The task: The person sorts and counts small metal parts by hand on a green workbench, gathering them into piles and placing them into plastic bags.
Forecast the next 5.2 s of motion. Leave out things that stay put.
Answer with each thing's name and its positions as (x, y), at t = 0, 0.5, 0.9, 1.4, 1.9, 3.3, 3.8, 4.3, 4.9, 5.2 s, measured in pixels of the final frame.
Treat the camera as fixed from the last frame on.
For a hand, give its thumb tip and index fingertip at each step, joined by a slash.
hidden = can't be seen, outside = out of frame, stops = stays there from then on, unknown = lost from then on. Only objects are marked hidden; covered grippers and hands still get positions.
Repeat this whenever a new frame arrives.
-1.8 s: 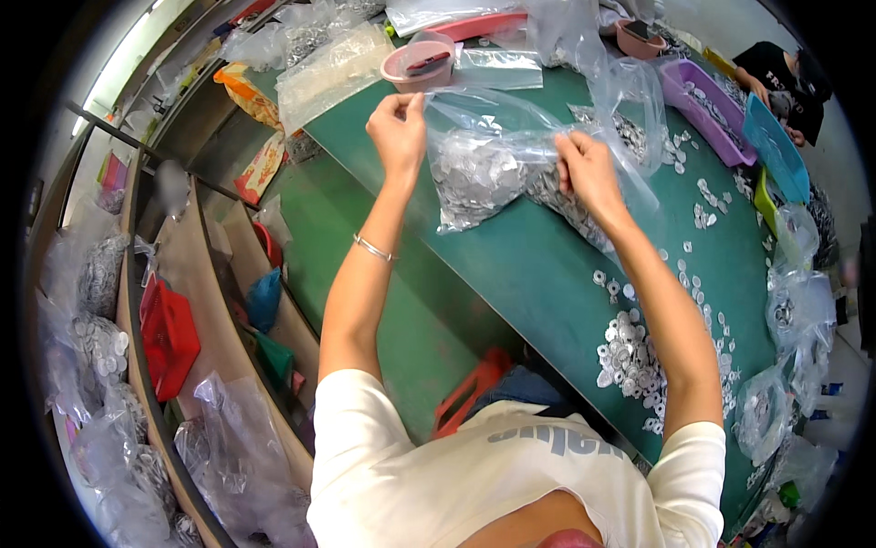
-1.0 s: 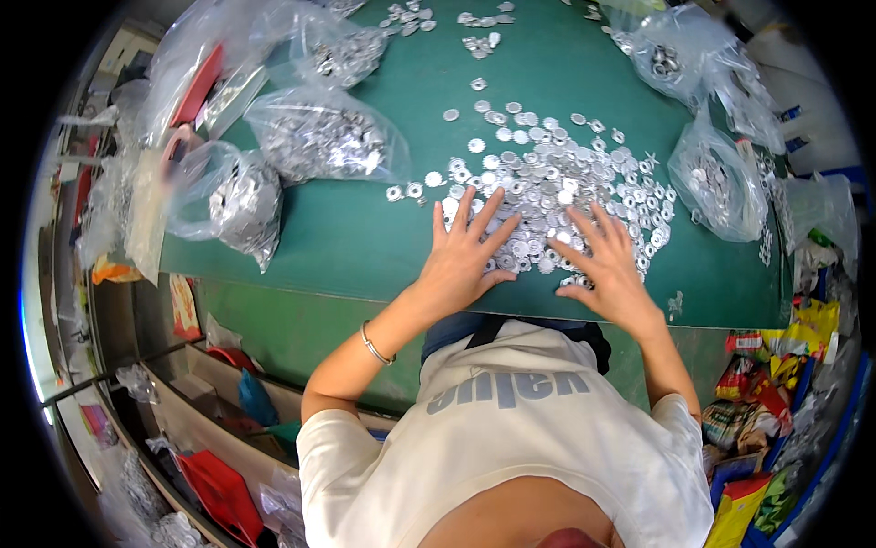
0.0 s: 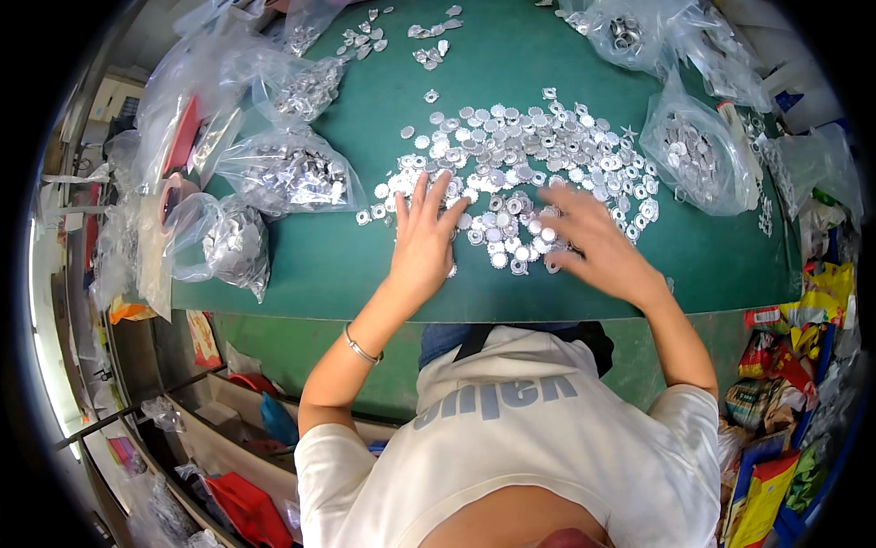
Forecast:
handful of metal rings: hidden hidden hidden (601, 220) (600, 241) (619, 217) (645, 211) (639, 211) hidden hidden
left hand: (446, 232)/(471, 196) (501, 233)/(515, 194) (473, 248)/(498, 219) (485, 262)/(494, 235) (519, 247)/(523, 217) (504, 258)/(521, 238) (485, 251)/(499, 221) (539, 252)/(545, 226) (551, 190)/(553, 180) (533, 168)/(540, 162)
right hand: (548, 258)/(541, 209) (583, 224)/(582, 180) (573, 262)/(570, 228) (585, 212)/(589, 202) (587, 245)/(581, 225) (605, 216)/(609, 197) (630, 208)/(632, 193) (619, 199)/(625, 196) (614, 199)/(616, 196) (599, 182)/(600, 177)

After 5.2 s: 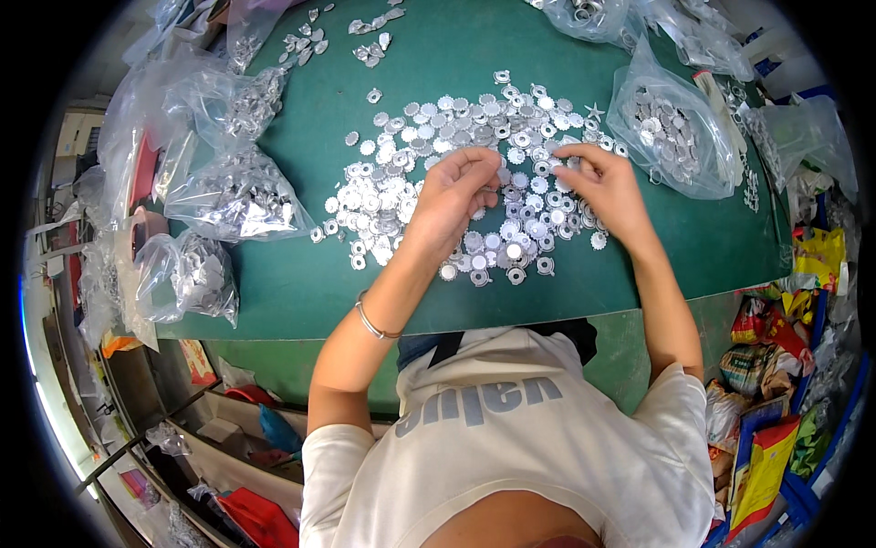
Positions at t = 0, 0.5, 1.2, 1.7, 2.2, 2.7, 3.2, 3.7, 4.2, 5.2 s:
handful of metal rings: hidden hidden hidden hidden hidden hidden hidden hidden (441, 104) (464, 85)
handful of metal rings: hidden hidden hidden hidden hidden (569, 143) (577, 132) (585, 120) (583, 107) (579, 86)
left hand: (488, 163)/(496, 155) (445, 151)/(452, 135) (475, 149)/(467, 125) (459, 156)/(454, 138) (460, 144)/(469, 133) (443, 126)/(453, 138) (441, 143)/(440, 130) (466, 119)/(465, 103) (443, 84)/(462, 79) (471, 70)/(479, 69)
right hand: (564, 170)/(565, 164) (554, 164)/(550, 155) (533, 183)/(540, 174) (524, 147)/(537, 140) (514, 137)/(509, 125) (555, 107)/(543, 115) (501, 123)/(514, 111) (580, 85)/(569, 95) (524, 115)/(523, 107) (548, 89)/(550, 84)

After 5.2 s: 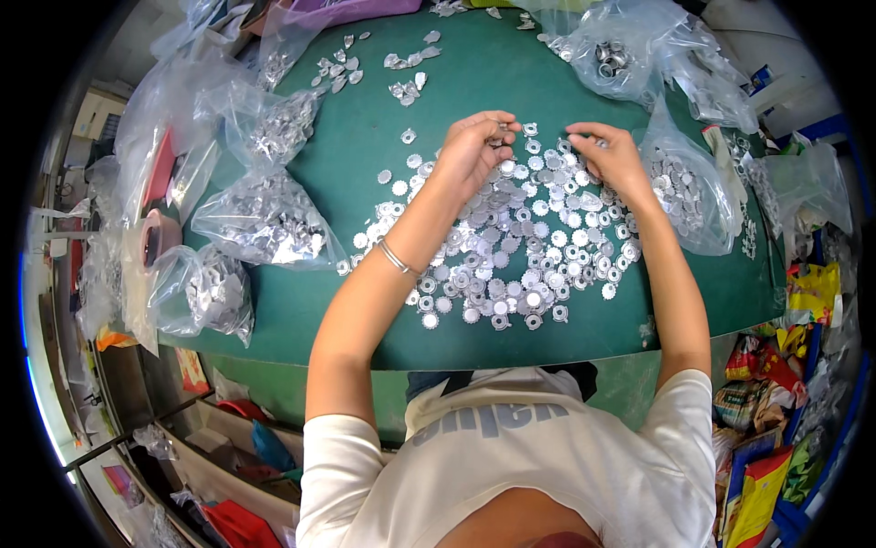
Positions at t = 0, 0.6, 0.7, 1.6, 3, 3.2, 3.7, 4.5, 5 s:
handful of metal rings: (497, 136) hidden hidden (463, 275) hidden hidden (531, 295) (543, 281) (513, 240)
handful of metal rings: (600, 142) (588, 140) (568, 114) (595, 157) (632, 277) (606, 275) (617, 281) hidden hidden
left hand: (505, 121)/(512, 122) (522, 150)/(517, 132) (518, 149)/(514, 131) (469, 250)/(484, 238) (518, 261)/(537, 249) (530, 235)/(538, 227) (526, 255)/(559, 265) (521, 247)/(549, 225) (495, 207)/(521, 191)
right hand: (571, 144)/(573, 138) (569, 116)/(561, 110) (547, 117)/(542, 106) (590, 126)/(582, 132) (615, 244)/(601, 240) (591, 277)/(591, 261) (621, 252)/(612, 255) (661, 277)/(659, 248) (647, 278)/(644, 269)

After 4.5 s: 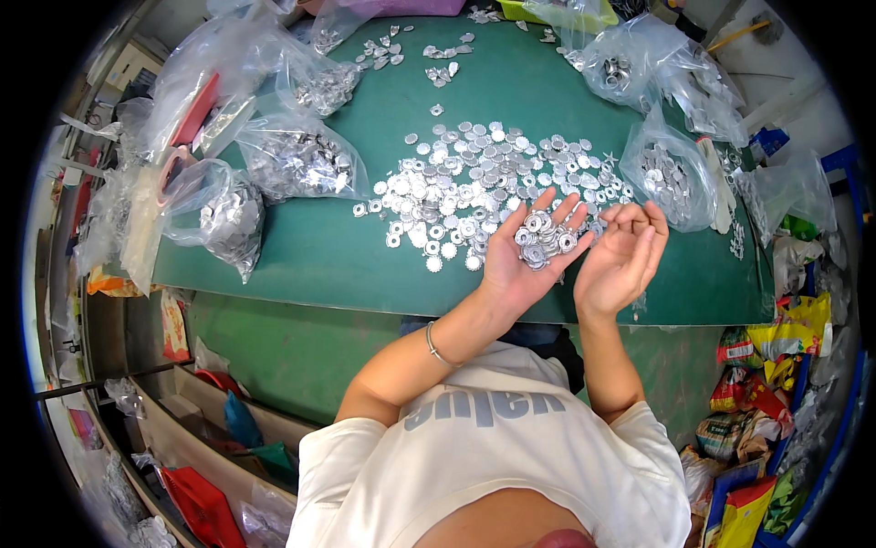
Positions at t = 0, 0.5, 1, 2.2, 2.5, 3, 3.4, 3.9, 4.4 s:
clear plastic bag with a few metal parts: hidden (569, 3) (569, 3) (532, 41) (523, 37) stops
handful of metal rings: (543, 238) (519, 201) (519, 73) hidden hidden hidden hidden hidden hidden
left hand: (526, 205)/(551, 189) (506, 169)/(530, 160) (519, 52)/(528, 51) (556, 20)/(563, 23) (525, 37)/(519, 27) (497, 250)/(508, 213) (482, 229)/(495, 199) (532, 250)/(544, 224) (597, 209)/(600, 192)
right hand: (650, 228)/(647, 202) (639, 251)/(636, 243) (657, 287)/(655, 279) (657, 300)/(656, 292) (658, 290)/(658, 283) (552, 258)/(570, 219) (613, 237)/(615, 222) (614, 227)/(622, 212) (626, 228)/(630, 219)

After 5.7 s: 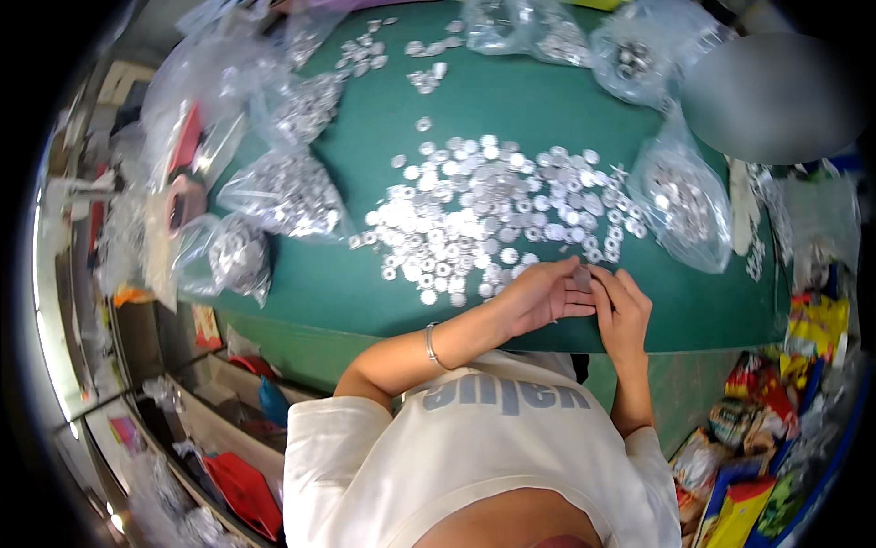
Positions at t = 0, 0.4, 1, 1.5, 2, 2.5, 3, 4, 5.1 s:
small bunch of metal discs: (580, 279) (527, 281) (514, 282) (476, 283) (435, 285) hidden hidden hidden hidden
left hand: (577, 262)/(593, 271) (542, 248)/(551, 270) (510, 246)/(537, 257) (435, 256)/(437, 243) (430, 249)/(454, 248) (168, 269)/(172, 253) (426, 277)/(418, 257) (420, 262)/(413, 244) (421, 265)/(413, 254)
right hand: (605, 274)/(605, 264) (600, 215)/(597, 189) (526, 246)/(528, 234) (500, 227)/(511, 221) (473, 245)/(473, 236) (487, 252)/(476, 234) (496, 251)/(498, 234) (484, 249)/(491, 236) (478, 276)/(480, 260)

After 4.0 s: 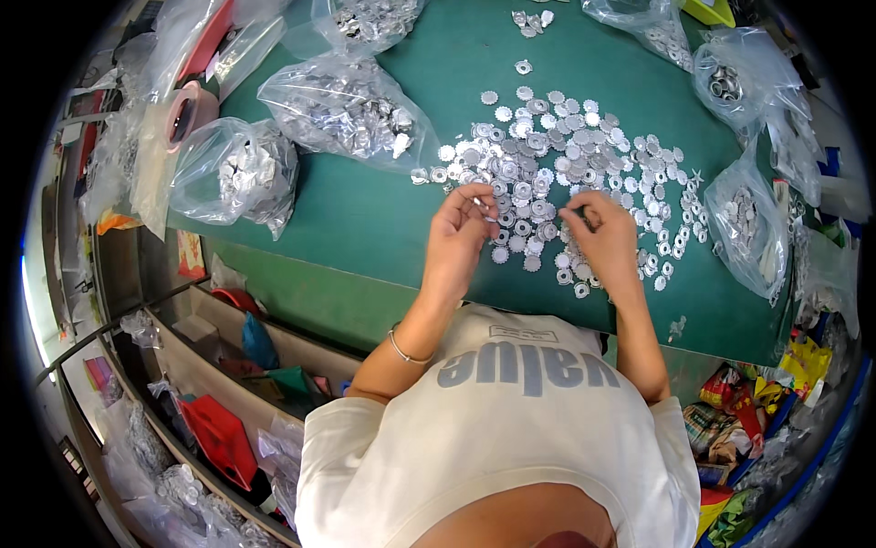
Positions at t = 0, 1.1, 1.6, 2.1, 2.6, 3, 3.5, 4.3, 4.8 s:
small bunch of metal parts: hidden hidden (574, 231) (556, 220) (607, 215) (577, 233) (573, 201) (585, 180) (578, 195)
left hand: (495, 215)/(490, 193) (492, 218)/(484, 204) (505, 216)/(498, 196) (504, 214)/(494, 190) (505, 217)/(498, 197) (508, 216)/(500, 195) (484, 193)/(489, 182) (473, 199)/(477, 185) (475, 166)/(465, 150)
right hand: (563, 215)/(572, 203) (550, 242)/(556, 226) (562, 235)/(570, 216) (552, 217)/(556, 202) (616, 207)/(599, 188) (555, 235)/(561, 222) (548, 190)/(558, 178) (556, 168)/(547, 156) (556, 167)/(549, 161)

